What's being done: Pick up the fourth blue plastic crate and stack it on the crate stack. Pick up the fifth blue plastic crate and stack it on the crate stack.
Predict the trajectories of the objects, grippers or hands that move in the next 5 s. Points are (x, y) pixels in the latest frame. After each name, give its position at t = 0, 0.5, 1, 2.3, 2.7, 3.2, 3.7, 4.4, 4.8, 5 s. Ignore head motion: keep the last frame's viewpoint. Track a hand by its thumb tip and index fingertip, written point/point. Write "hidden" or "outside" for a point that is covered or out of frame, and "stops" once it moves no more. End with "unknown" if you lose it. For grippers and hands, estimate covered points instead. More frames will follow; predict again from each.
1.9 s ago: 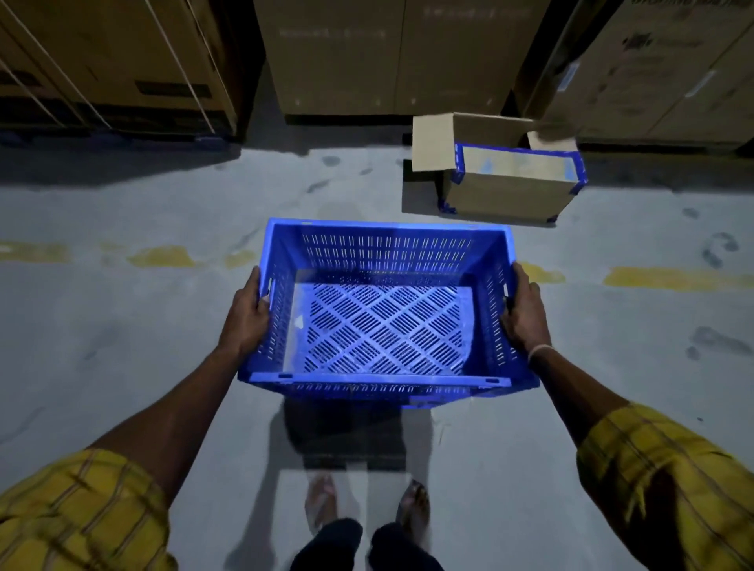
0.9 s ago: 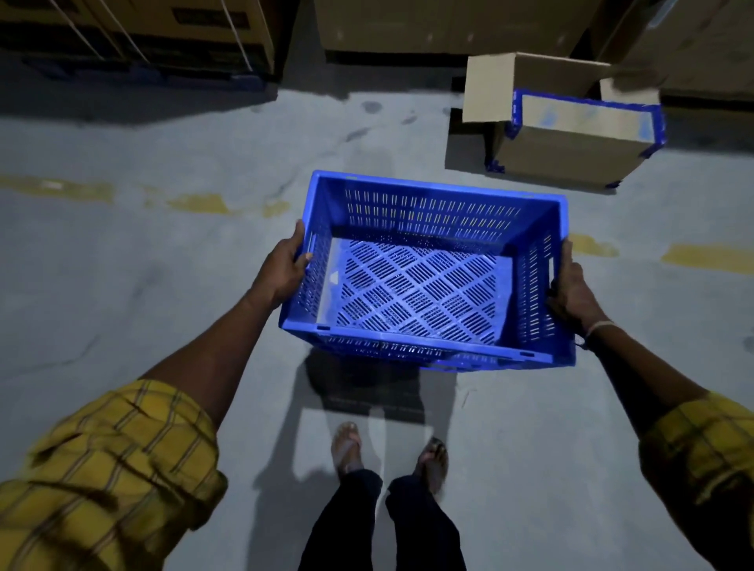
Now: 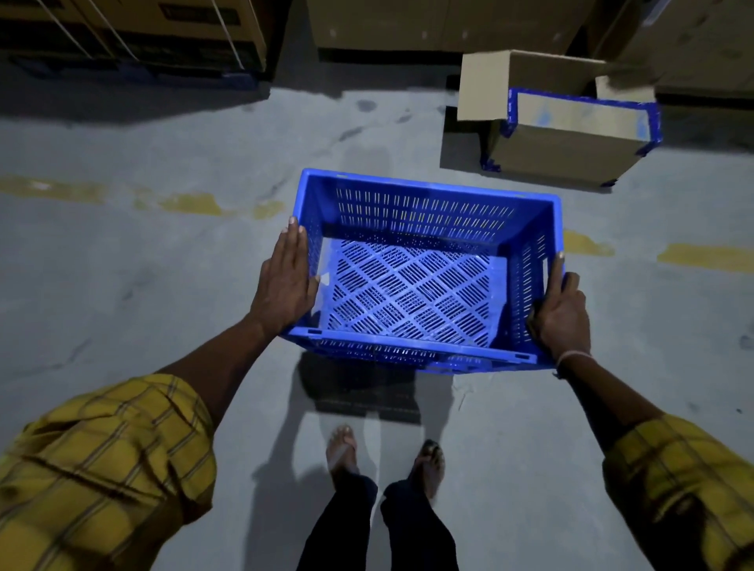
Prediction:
blue crate with lattice bottom: (424, 273) (418, 280) (416, 310) (416, 310) hidden hidden hidden hidden hidden hidden
left hand: (319, 276)/(299, 231) (311, 293)/(297, 228) (252, 353)/(210, 283) unknown
right hand: (534, 308)/(561, 259) (506, 321)/(548, 273) (419, 313)/(449, 231) outside unknown

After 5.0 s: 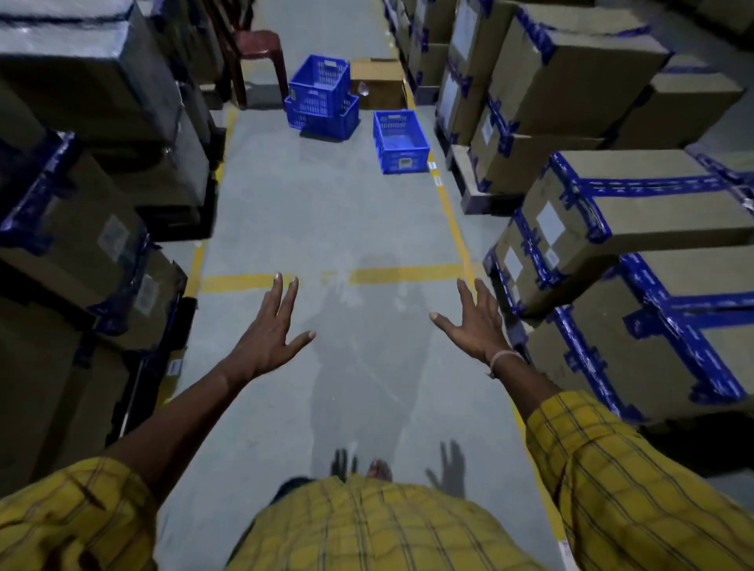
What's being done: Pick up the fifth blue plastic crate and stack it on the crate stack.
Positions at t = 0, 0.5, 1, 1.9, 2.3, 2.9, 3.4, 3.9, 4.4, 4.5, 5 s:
blue crate with solid bottom: (320, 85) (320, 85) (320, 85) (320, 85) (320, 85) (320, 85) (320, 85) (320, 85) (321, 84) (321, 85) (308, 67)
left hand: (314, 330)/(292, 278) (322, 207)/(304, 173) (317, 115)/(309, 90) (332, 45)/(323, 24) (317, 24)/(308, 7) (314, 14)/(300, 5) (313, 24)/(297, 18) (308, 58)/(293, 58) (309, 87)/(295, 82) (307, 86)/(294, 83) (290, 71)/(275, 59)
right hand: (434, 314)/(462, 281) (407, 198)/(428, 178) (386, 120)/(407, 109) (379, 35)/(393, 29) (356, 13)/(369, 7) outside (327, 5)/outside (321, 44)/(320, 38) (324, 65)/(320, 58) (325, 66)/(320, 60) (321, 48)/(310, 42)

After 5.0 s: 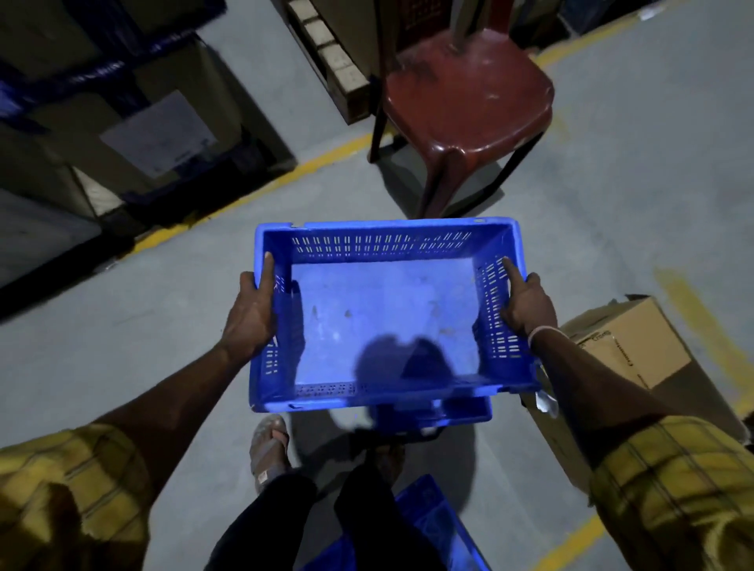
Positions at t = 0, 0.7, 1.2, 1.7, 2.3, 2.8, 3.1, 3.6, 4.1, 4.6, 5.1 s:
blue crate with solid bottom: (391, 316) (98, 335) outside outside outside hidden hidden hidden hidden hidden hidden
left hand: (270, 314)/(264, 254) outside outside unknown
right hand: (505, 307)/(508, 259) (329, 229)/(293, 145) outside outside unknown

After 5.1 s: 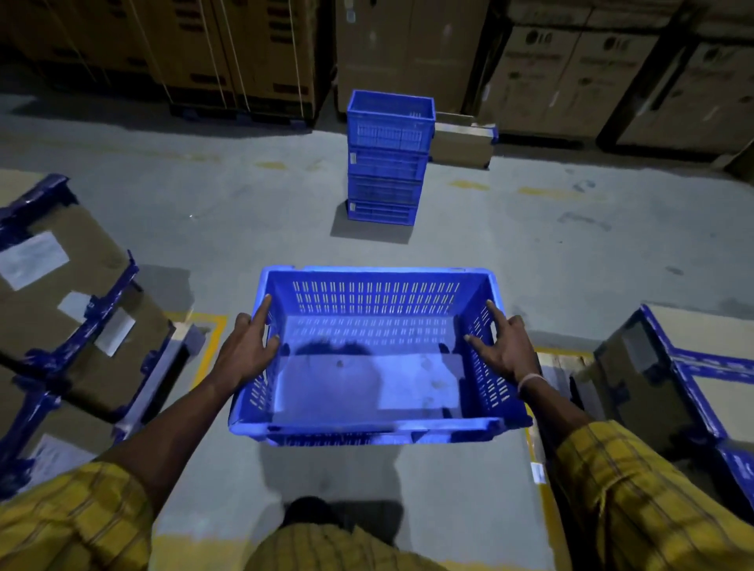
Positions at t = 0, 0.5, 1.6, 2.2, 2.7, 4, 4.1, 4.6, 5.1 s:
blue crate with solid bottom: (378, 357) (360, 227) (392, 107) (390, 66) (395, 57) stops
left hand: (275, 337)/(262, 296) (290, 218)/(284, 188) (342, 104)/(337, 85) (349, 61)/(345, 45) (358, 54)/(354, 40) (353, 69)/(353, 54) (353, 67)/(352, 56) (355, 67)/(353, 55) (366, 69)/(357, 58)
right hand: (468, 337)/(492, 302) (428, 223)/(448, 200) (437, 108)/(449, 94) (433, 67)/(440, 55) (437, 60)/(438, 49) (432, 77)/(439, 62) (433, 77)/(438, 62) (432, 78)/(438, 62) (420, 72)/(438, 65)

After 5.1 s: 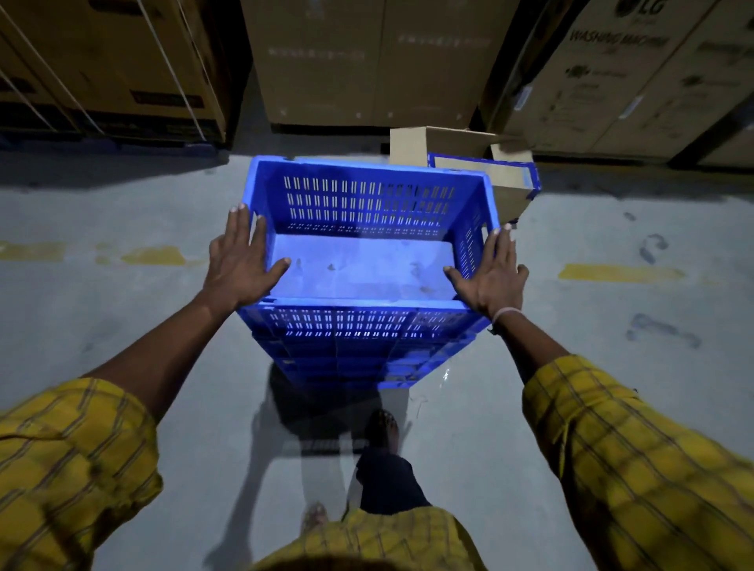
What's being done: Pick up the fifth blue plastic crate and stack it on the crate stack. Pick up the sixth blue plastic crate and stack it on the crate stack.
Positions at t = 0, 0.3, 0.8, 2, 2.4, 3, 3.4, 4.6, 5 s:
left hand: (286, 258)/(257, 216) (291, 272)/(260, 218) (236, 300)/(202, 249) outside unknown
right hand: (448, 268)/(497, 234) (445, 276)/(493, 237) (374, 278)/(406, 228) outside outside unknown

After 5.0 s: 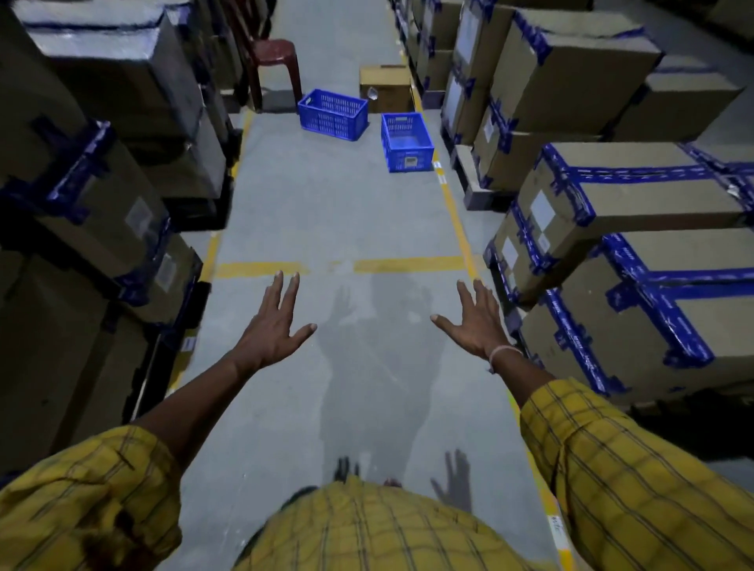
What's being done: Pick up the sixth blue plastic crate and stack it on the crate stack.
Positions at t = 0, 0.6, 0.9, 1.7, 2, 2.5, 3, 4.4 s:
left hand: (314, 324)/(293, 274) (308, 193)/(292, 168) (302, 144)/(292, 115) (337, 59)/(331, 38) (338, 44)/(334, 25) (340, 27)/(343, 11) (365, 18)/(373, 13) (399, 115)/(409, 109)
right hand: (434, 317)/(463, 282) (398, 189)/(418, 171) (379, 138)/(400, 124) (384, 58)/(402, 51) (379, 48)/(397, 44) (376, 38)/(395, 39) (392, 38)/(410, 41) (406, 136)/(417, 142)

